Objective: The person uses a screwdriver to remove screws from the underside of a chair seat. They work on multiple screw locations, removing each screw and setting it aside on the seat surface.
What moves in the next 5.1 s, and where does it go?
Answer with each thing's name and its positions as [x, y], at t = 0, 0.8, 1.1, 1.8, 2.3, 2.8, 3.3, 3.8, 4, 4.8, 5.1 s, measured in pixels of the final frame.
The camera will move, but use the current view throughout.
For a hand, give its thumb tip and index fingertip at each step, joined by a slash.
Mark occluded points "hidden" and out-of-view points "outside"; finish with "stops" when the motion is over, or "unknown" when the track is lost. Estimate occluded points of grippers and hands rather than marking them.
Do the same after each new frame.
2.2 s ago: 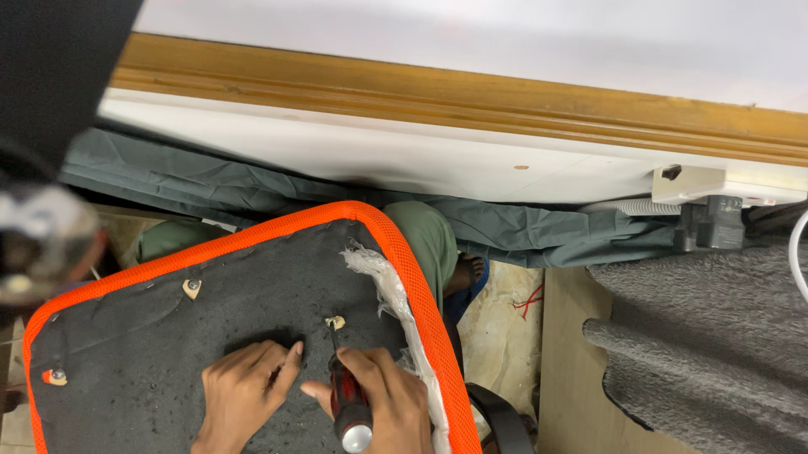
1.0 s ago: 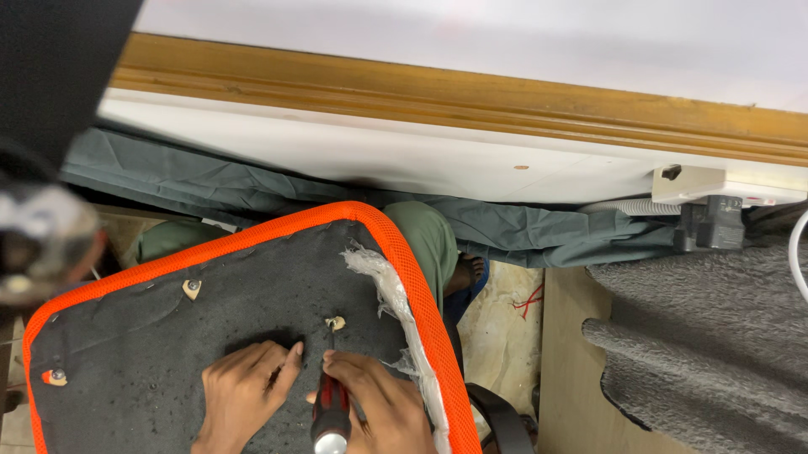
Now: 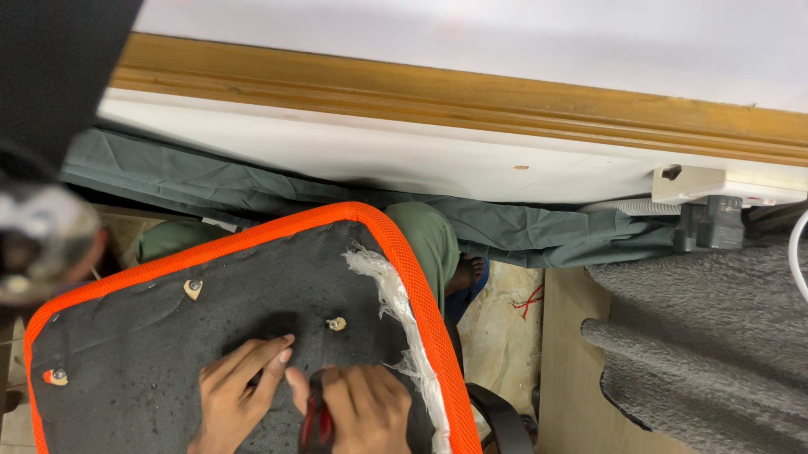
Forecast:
red and black screwdriver: [317, 419] [195, 391] [203, 365] [159, 370] [130, 385] [178, 381] [197, 378] [207, 377] [186, 369] [222, 357] [203, 322]
black chair seat with orange trim: [247, 373] [261, 379] [265, 382] [279, 393] [295, 399] [309, 400] [315, 397] [306, 396] [299, 393] [310, 388] [305, 388]
left hand: [283, 351]/[284, 344] [257, 370]/[222, 349] [256, 360]/[232, 341] [199, 352]/[192, 344] [165, 362]/[153, 352] [221, 368]/[189, 346] [237, 367]/[212, 342] [259, 371]/[211, 338] [237, 355]/[179, 346] [267, 343]/[258, 320] [237, 320]/[241, 284]
right hand: [293, 372]/[327, 377] [265, 403]/[288, 369] [343, 340]/[348, 335] [364, 360]/[368, 355] [375, 370]/[381, 364] [387, 379]/[394, 372] [388, 382]/[393, 376] [381, 381]/[388, 375] [370, 377]/[376, 370] [399, 378]/[404, 373] [392, 376]/[397, 368]

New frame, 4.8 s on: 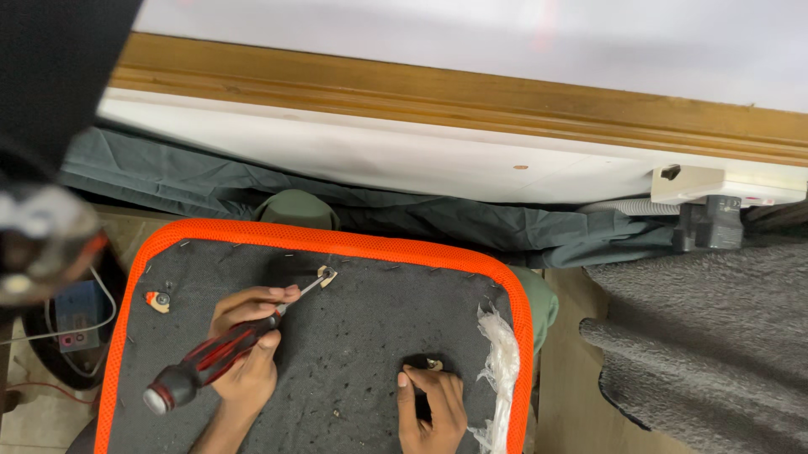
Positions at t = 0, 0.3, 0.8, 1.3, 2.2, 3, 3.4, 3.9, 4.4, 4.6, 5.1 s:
red and black screwdriver: [235, 343] [218, 308] [233, 323] [295, 352] [317, 355] [364, 348] [363, 337] [326, 356] [321, 367] [327, 359] [329, 359]
black chair seat with orange trim: [316, 381] [311, 380] [308, 381] [307, 384] [306, 407] [308, 400] stops
left hand: [279, 332]/[270, 309] [250, 308]/[256, 273] [273, 306]/[279, 293] [312, 330]/[324, 298] [301, 306]/[302, 265] [322, 314]/[330, 294] [358, 394]/[352, 386] [344, 384]/[340, 372] [339, 392]/[335, 383] [333, 378]/[333, 364] [320, 329]/[317, 309]
right hand: [404, 375]/[409, 370] [397, 372]/[402, 365] [308, 383]/[333, 346] [300, 363]/[312, 319] [304, 362]/[327, 326] [341, 351]/[361, 325] [345, 350]/[378, 315] [291, 354]/[340, 324] [278, 364]/[319, 323] [293, 362]/[343, 323] [286, 352]/[338, 335]

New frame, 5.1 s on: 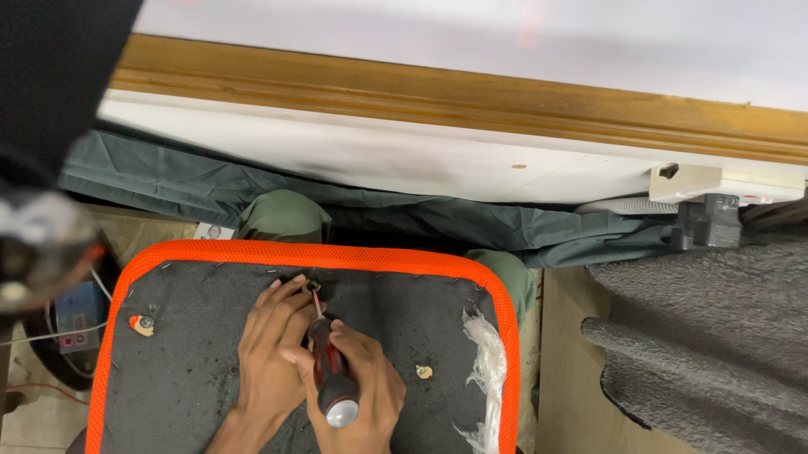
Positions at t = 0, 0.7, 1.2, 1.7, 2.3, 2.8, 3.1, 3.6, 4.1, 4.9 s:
red and black screwdriver: [328, 359] [299, 352] [312, 342] [296, 337] [321, 341] [334, 351] [339, 347] [332, 353] [343, 345] [313, 317]
black chair seat with orange trim: [304, 397] [313, 432] [312, 412] [311, 412] [310, 412] [309, 412] [309, 413] [309, 410] [305, 403] [302, 384]
left hand: [320, 329]/[317, 310] [283, 314]/[303, 286] [322, 322]/[320, 318] [319, 320]/[325, 303] [321, 329]/[329, 303] [303, 319]/[315, 306] [311, 317]/[315, 304] [300, 317]/[316, 304] [314, 312]/[322, 291] [293, 286]/[316, 270]
right hand: [285, 353]/[337, 336] [271, 339]/[314, 335] [292, 329]/[323, 323] [302, 340]/[298, 309] [299, 337]/[320, 315] [313, 350]/[336, 312] [303, 342]/[337, 319] [311, 345]/[332, 325] [319, 344]/[338, 310] [307, 320]/[307, 282]

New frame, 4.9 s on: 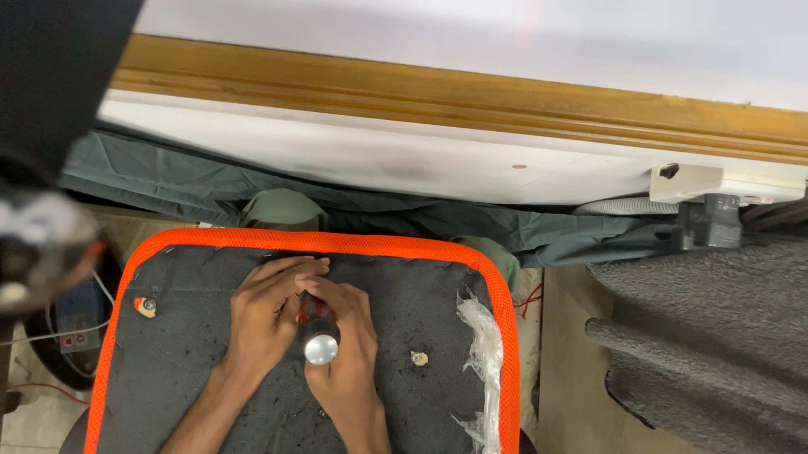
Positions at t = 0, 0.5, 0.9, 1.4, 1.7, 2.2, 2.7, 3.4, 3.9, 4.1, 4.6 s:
red and black screwdriver: [316, 315] [333, 306] [334, 310] [294, 311] [303, 341] [304, 346] [314, 363] [290, 345] [305, 357] [312, 353] [297, 358]
left hand: [296, 285]/[319, 269] [307, 277]/[317, 261] [306, 277]/[311, 263] [312, 291]/[313, 273] [311, 300]/[319, 281] [290, 303]/[310, 288] [305, 302]/[313, 292] [315, 311]/[316, 284] [303, 303]/[318, 291] [312, 302]/[315, 284] [298, 302]/[312, 285]
right hand: [310, 318]/[311, 281] [304, 303]/[326, 280] [294, 304]/[329, 282] [281, 303]/[298, 272] [287, 324]/[304, 293] [286, 351]/[308, 311] [301, 350]/[317, 325] [299, 327]/[304, 311] [283, 349]/[298, 312] [300, 338]/[305, 317] [282, 345]/[298, 309]

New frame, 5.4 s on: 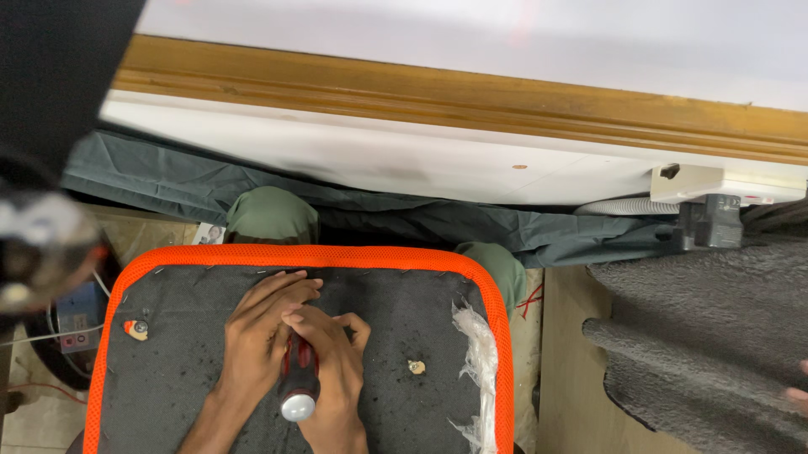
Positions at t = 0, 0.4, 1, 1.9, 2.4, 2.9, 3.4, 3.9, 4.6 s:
red and black screwdriver: [300, 358] [316, 355] [316, 350] [305, 366] [301, 369] [295, 350] [297, 360] [297, 360] [269, 358]
left hand: [301, 304]/[313, 290] [306, 308]/[317, 291] [304, 305]/[314, 287] [303, 306]/[316, 289] [306, 303]/[318, 290] [307, 276]/[317, 259] [292, 300]/[316, 284] [283, 307]/[315, 282] [314, 318]/[317, 293]
right hand: [282, 351]/[299, 323] [296, 336]/[315, 318] [298, 338]/[310, 308] [294, 350]/[295, 316] [285, 358]/[292, 314] [284, 327]/[294, 304] [287, 341]/[300, 315] [286, 339]/[304, 315] [271, 344]/[279, 315]

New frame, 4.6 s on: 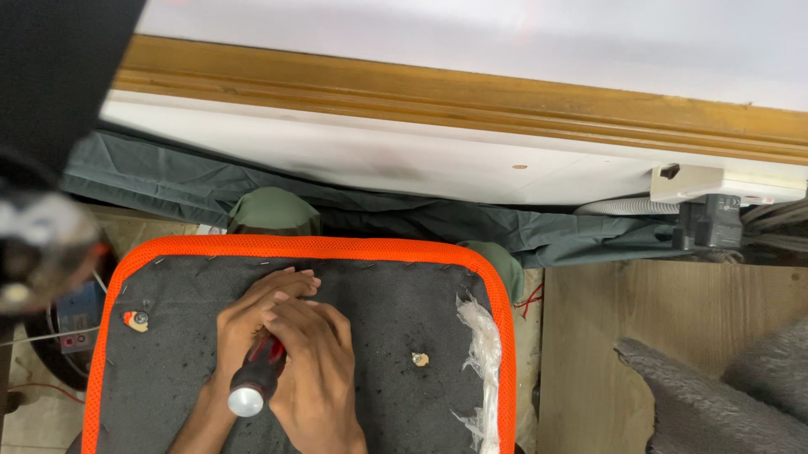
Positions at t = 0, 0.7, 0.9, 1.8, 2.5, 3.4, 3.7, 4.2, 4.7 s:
red and black screwdriver: [265, 357] [232, 347] [234, 342] [242, 331] [244, 327] [266, 338] [278, 348] [269, 358] [302, 362]
black chair seat with orange trim: [300, 388] [278, 389] [277, 387] [292, 384] [290, 382] [293, 385] [299, 388] stops
left hand: [310, 317]/[314, 293] [268, 307]/[268, 284] [268, 310]/[268, 281] [274, 296]/[284, 282] [285, 301]/[283, 279] [290, 297]/[296, 274] [294, 303]/[307, 283] [314, 334]/[304, 301] [301, 304]/[313, 282]
right hand: [267, 343]/[275, 314] [249, 348]/[230, 310] [230, 340]/[240, 309] [259, 325]/[250, 296] [253, 333]/[251, 293] [252, 340]/[264, 295] [262, 337]/[285, 311] [285, 360]/[281, 322] [286, 348]/[304, 318]

